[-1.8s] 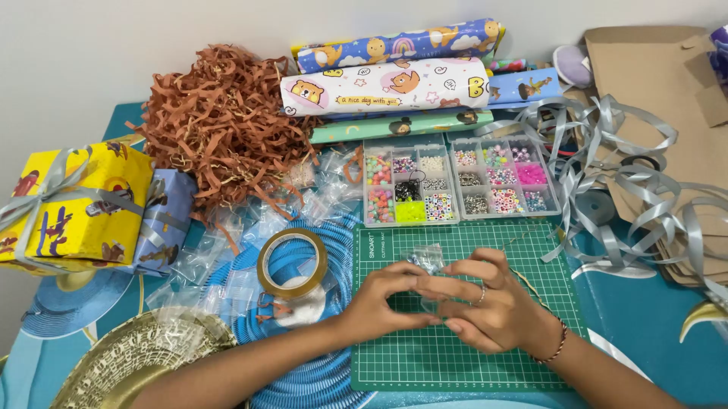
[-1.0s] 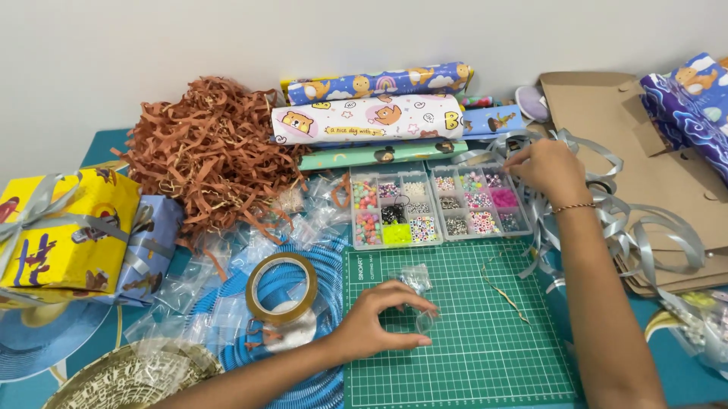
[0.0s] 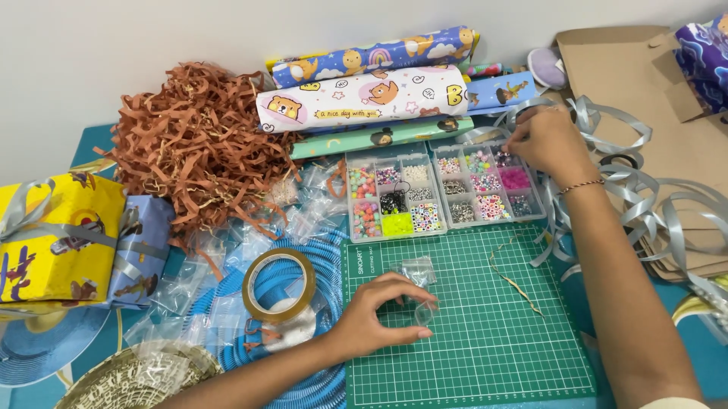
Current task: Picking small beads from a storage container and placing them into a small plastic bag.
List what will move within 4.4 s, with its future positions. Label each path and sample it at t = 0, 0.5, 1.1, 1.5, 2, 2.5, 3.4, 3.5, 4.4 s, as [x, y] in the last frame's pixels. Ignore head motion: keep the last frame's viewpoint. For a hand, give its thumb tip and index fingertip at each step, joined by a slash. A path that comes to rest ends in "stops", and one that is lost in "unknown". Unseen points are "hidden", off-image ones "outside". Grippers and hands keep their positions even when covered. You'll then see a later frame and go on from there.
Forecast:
small clear plastic zip bag: [425, 312] [424, 310] [423, 310] [422, 313] [418, 309] [405, 287] stops
left hand: [430, 333]/[434, 299] [429, 331]/[433, 299] [428, 330]/[432, 298] [428, 331]/[431, 300] [426, 329]/[428, 299] [412, 304]/[407, 276] [411, 300]/[402, 263] stops
right hand: [513, 143]/[507, 150] [483, 154]/[483, 156] [506, 130]/[509, 125] [464, 159]/[455, 152] [432, 210]/[429, 212] [433, 209]/[430, 219] [407, 279]/[400, 274] [405, 281]/[400, 275] [437, 205]/[433, 214]

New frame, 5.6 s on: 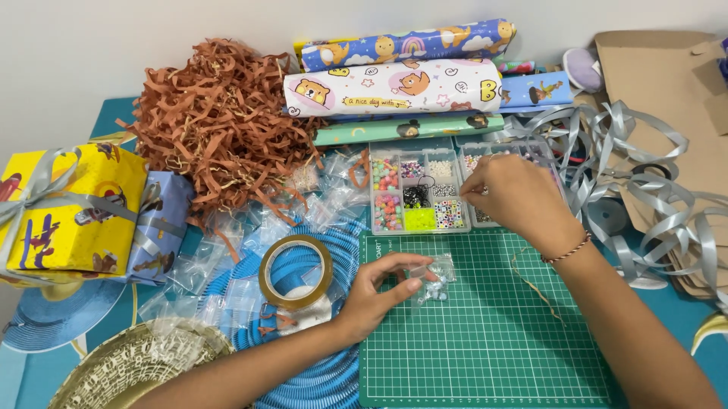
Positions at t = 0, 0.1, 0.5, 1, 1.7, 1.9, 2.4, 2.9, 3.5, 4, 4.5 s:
left hand: [420, 280]/[431, 260] [421, 281]/[432, 261] [421, 282]/[432, 261] [430, 287]/[428, 256] [432, 289]/[433, 260] [430, 285]/[434, 258] [429, 282]/[431, 258] [431, 286]/[432, 258] [425, 280]/[431, 259] stops
right hand: [467, 195]/[465, 199] [468, 196]/[462, 202] [473, 196]/[478, 210] [428, 260]/[425, 260] [464, 213]/[458, 218] [471, 209]/[459, 223] [441, 240]/[438, 239] [445, 219]/[441, 215] [464, 209]/[474, 222] [450, 209]/[451, 215] [447, 217]/[448, 213]

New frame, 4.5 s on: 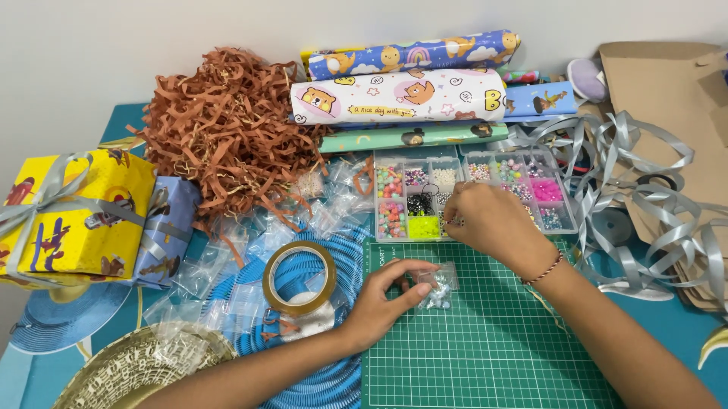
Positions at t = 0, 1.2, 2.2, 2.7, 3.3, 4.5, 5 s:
right hand: [450, 225]/[451, 221] [461, 207]/[462, 208] [446, 223]/[447, 221] [427, 260]/[421, 260] [450, 216]/[454, 222] [455, 210]/[468, 226] [449, 211]/[463, 222]

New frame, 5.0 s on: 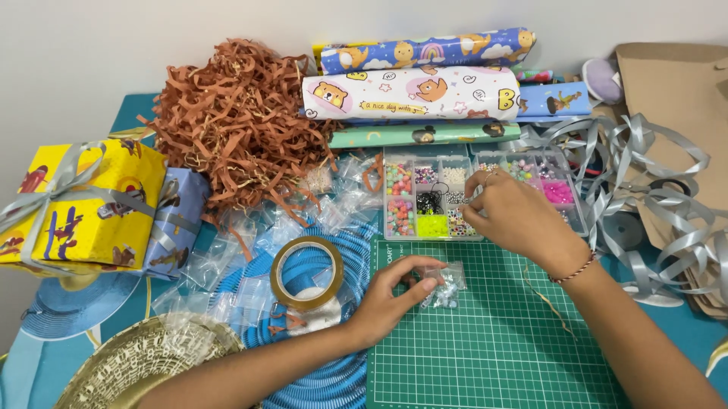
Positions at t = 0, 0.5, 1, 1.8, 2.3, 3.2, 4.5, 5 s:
left hand: [433, 280]/[445, 267] [435, 282]/[446, 267] [434, 280]/[445, 267] [443, 292]/[441, 265] [442, 292]/[444, 265] [441, 292]/[444, 266] [444, 294]/[444, 261] [419, 268]/[442, 268]
right hand: [459, 210]/[472, 222] [453, 208]/[478, 227] [475, 229]/[472, 232] [435, 272]/[427, 270] [464, 221]/[466, 229] [466, 218]/[465, 225] [434, 264]/[433, 261] [428, 270]/[426, 266]

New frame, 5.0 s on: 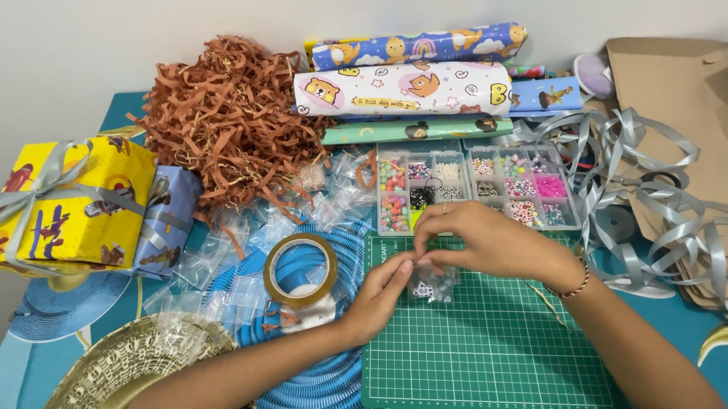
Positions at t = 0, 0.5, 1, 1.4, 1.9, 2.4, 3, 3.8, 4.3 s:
small clear plastic zip bag: [429, 283] [434, 268] [438, 263] [439, 264] [440, 266] [431, 274] [428, 274] [433, 277] [436, 263]
left hand: [412, 263]/[435, 263] [430, 275]/[446, 277] [422, 271]/[439, 271] [426, 277]/[435, 270] [431, 281]/[428, 281] [425, 276]/[432, 272] [423, 279]/[433, 276] [430, 283]/[437, 281] [429, 277]/[439, 281]
right hand: [420, 265]/[418, 261] [439, 252]/[434, 250] [447, 244]/[445, 243] [446, 245]/[442, 244] [446, 248]/[442, 245] [431, 261]/[429, 258] [429, 261]/[428, 260] [438, 243]/[438, 237] [436, 251]/[434, 246]

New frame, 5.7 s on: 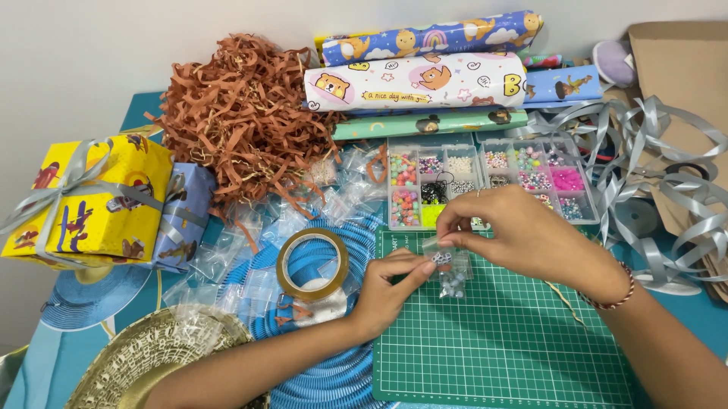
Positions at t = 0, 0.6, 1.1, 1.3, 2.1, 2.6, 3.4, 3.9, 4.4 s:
small clear plastic zip bag: [446, 257] [444, 262] [439, 265] [435, 268] [440, 264] [437, 259] [432, 255] [422, 266] [446, 296]
left hand: [433, 267]/[445, 261] [433, 270]/[444, 271] [432, 270]/[439, 255] [434, 270]/[437, 262] [434, 269]/[430, 280] [435, 273]/[438, 259] [423, 268]/[435, 245] [433, 273]/[439, 257] [448, 317]/[451, 284]
right hand: [442, 247]/[439, 240] [441, 249]/[437, 247] [433, 254]/[429, 249] [430, 259]/[426, 253] [430, 255]/[427, 249] [429, 247]/[428, 240] [427, 248]/[428, 241] [426, 259]/[421, 256] [452, 303]/[447, 305]

